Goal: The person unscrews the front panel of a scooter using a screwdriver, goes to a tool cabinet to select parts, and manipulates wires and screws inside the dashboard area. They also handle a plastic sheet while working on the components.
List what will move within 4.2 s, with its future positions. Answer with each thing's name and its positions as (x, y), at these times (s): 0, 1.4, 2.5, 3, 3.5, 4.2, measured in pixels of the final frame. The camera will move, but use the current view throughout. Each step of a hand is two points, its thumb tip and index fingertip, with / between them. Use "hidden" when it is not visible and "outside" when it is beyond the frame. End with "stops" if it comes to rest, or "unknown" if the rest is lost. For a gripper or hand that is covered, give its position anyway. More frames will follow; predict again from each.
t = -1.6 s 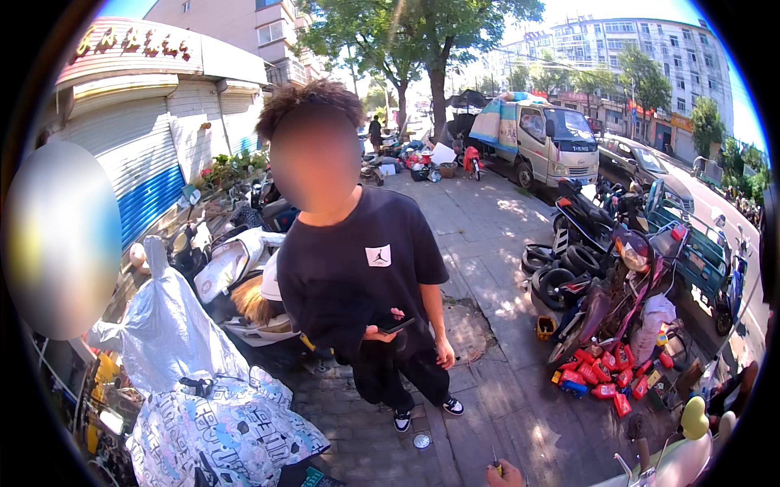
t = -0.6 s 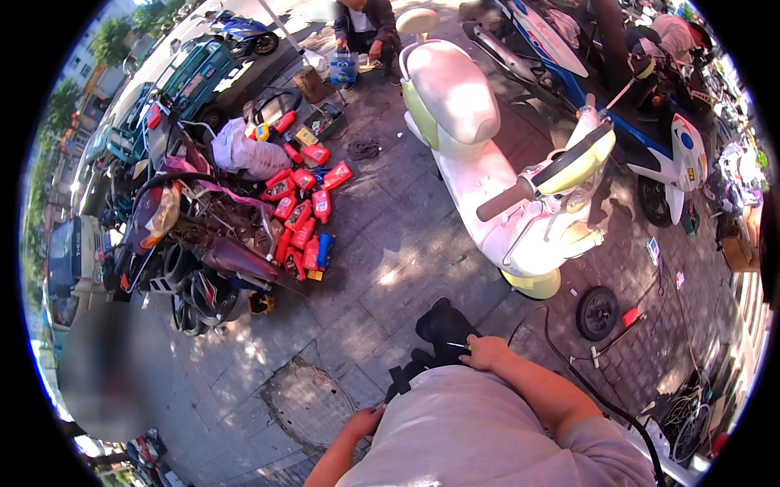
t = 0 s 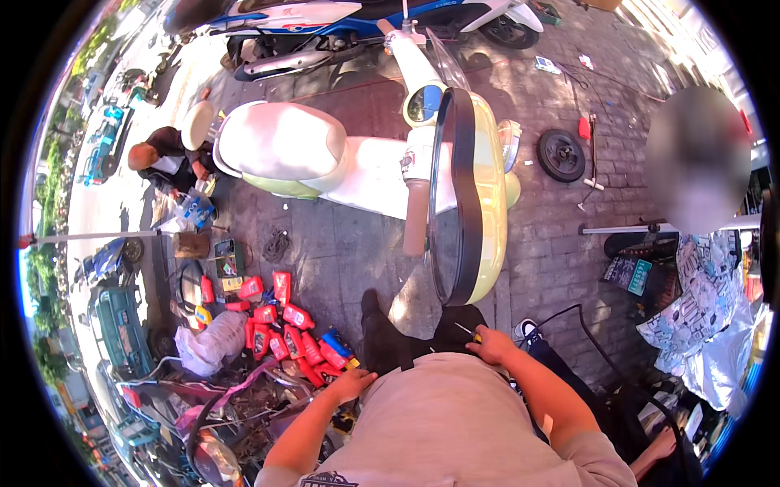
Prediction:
yellow-handled screwdriver: (473, 335) hidden (427, 260) (430, 240) stops
left hand: (376, 375)/(371, 384) (366, 276)/(355, 273) (425, 223)/(427, 221) (428, 224)/(431, 222) stops
right hand: (469, 346)/(479, 333) (330, 362)/(326, 356) (425, 263)/(427, 263) (429, 244)/(430, 243) (428, 243)/(429, 241) (428, 238)/(430, 235)

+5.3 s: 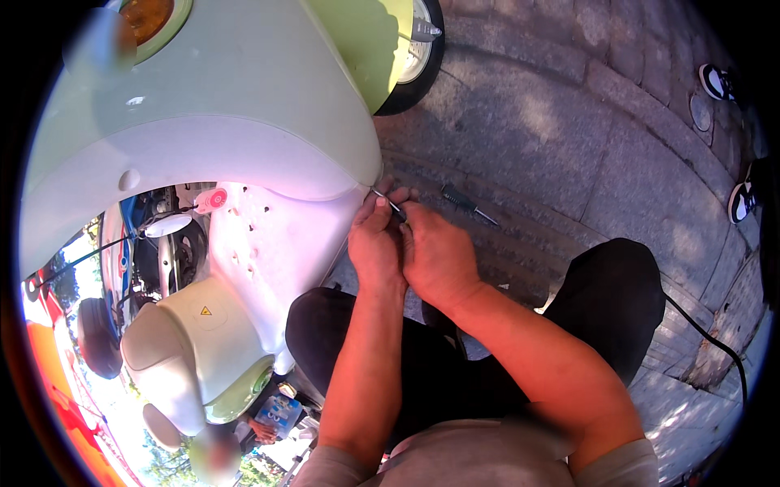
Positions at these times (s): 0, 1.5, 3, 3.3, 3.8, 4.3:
yellow-handled screwdriver: (396, 209) (400, 212) (414, 194) (409, 201) (417, 207) (402, 208)
left hand: (382, 198)/(391, 181) (370, 222)/(371, 196) (378, 203)/(380, 192) (382, 202)/(387, 190) (375, 216)/(376, 198) (387, 205)/(391, 192)
right hand: (405, 231)/(409, 214) (403, 229)/(410, 219) (419, 198)/(421, 200) (414, 205)/(416, 208) (422, 209)/(431, 213) (413, 212)/(415, 212)

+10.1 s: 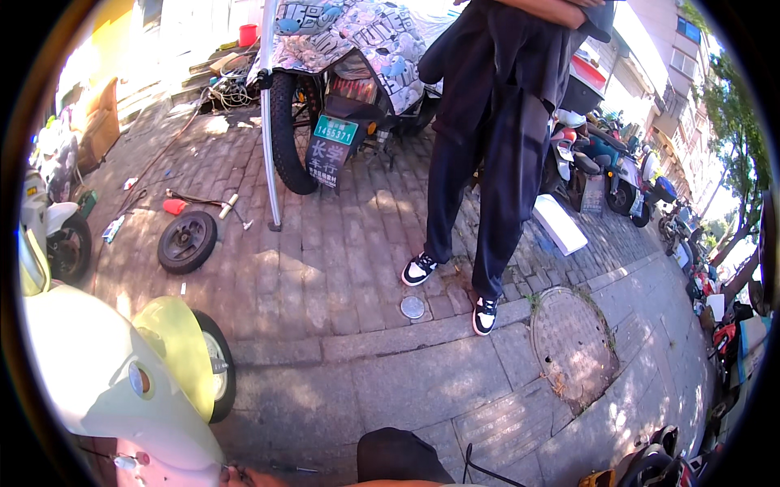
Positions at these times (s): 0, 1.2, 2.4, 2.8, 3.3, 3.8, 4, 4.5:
yellow-handled screwdriver: hidden hidden (267, 481) (256, 474) (253, 475) stops
left hand: (229, 467)/(234, 464) (238, 467)/(242, 468) (247, 466)/(255, 466) (236, 474)/(233, 469) stops
right hand: (238, 481)/(235, 474) (248, 481)/(242, 474) (259, 472)/(253, 478) (252, 475)/(254, 480) (249, 477)/(252, 479) (252, 479)/(255, 483) (250, 478)/(251, 486) (250, 478)/(251, 475)

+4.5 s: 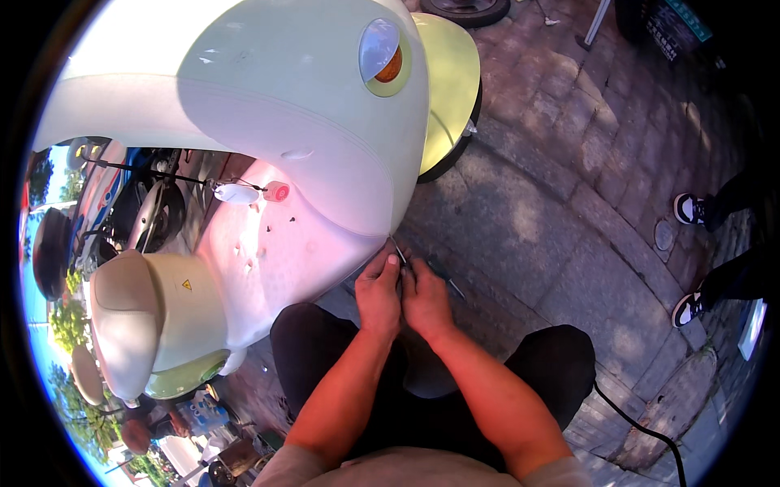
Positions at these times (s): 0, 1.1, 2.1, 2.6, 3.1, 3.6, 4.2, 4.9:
yellow-handled screwdriver: (406, 264) (452, 264) hidden hidden hidden (199, 256) (338, 289) (327, 291)
left hand: (393, 258)/(397, 242) (387, 281)/(391, 256) unknown
right hand: (405, 271)/(407, 266) (447, 257)/(440, 264) unknown

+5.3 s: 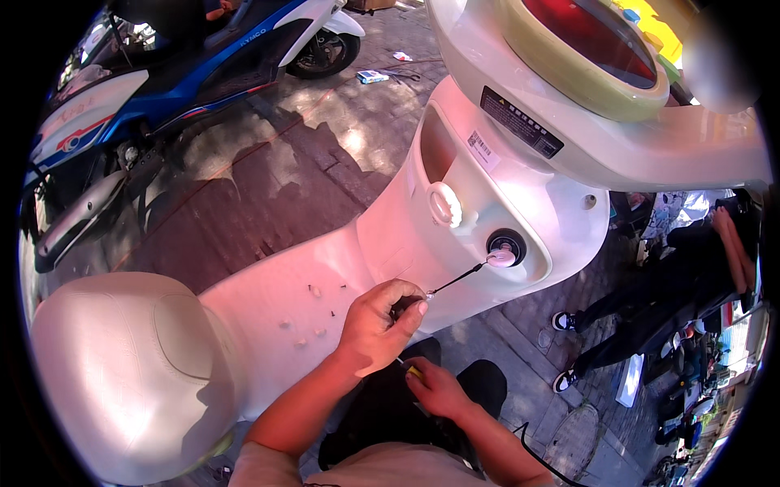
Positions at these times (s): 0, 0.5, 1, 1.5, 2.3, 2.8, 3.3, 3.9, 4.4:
yellow-handled screwdriver: (412, 370) (404, 365) (408, 365) (446, 357) (422, 325) (488, 313) (484, 270) (484, 289) (486, 288)
scooter key with white fob and pink tag on a cord: (418, 300) (408, 297) (377, 288) (377, 305) (400, 300) (390, 300) (402, 309) (405, 318) (403, 319)
left hand: (421, 307)/(418, 298) (419, 308)/(412, 287) (386, 298)/(391, 286) (391, 321)/(394, 294) (382, 285)/(398, 289) (386, 266)/(399, 271) (399, 272)/(411, 279) (396, 271)/(410, 277) (400, 268)/(415, 270)
right hand: (409, 377)/(409, 364) (398, 369)/(402, 356) (405, 373)/(406, 360) (419, 358)/(424, 327) (400, 325)/(407, 311) (463, 297)/(483, 294) (479, 264)/(497, 266) (485, 272)/(500, 240) (484, 273)/(502, 250)

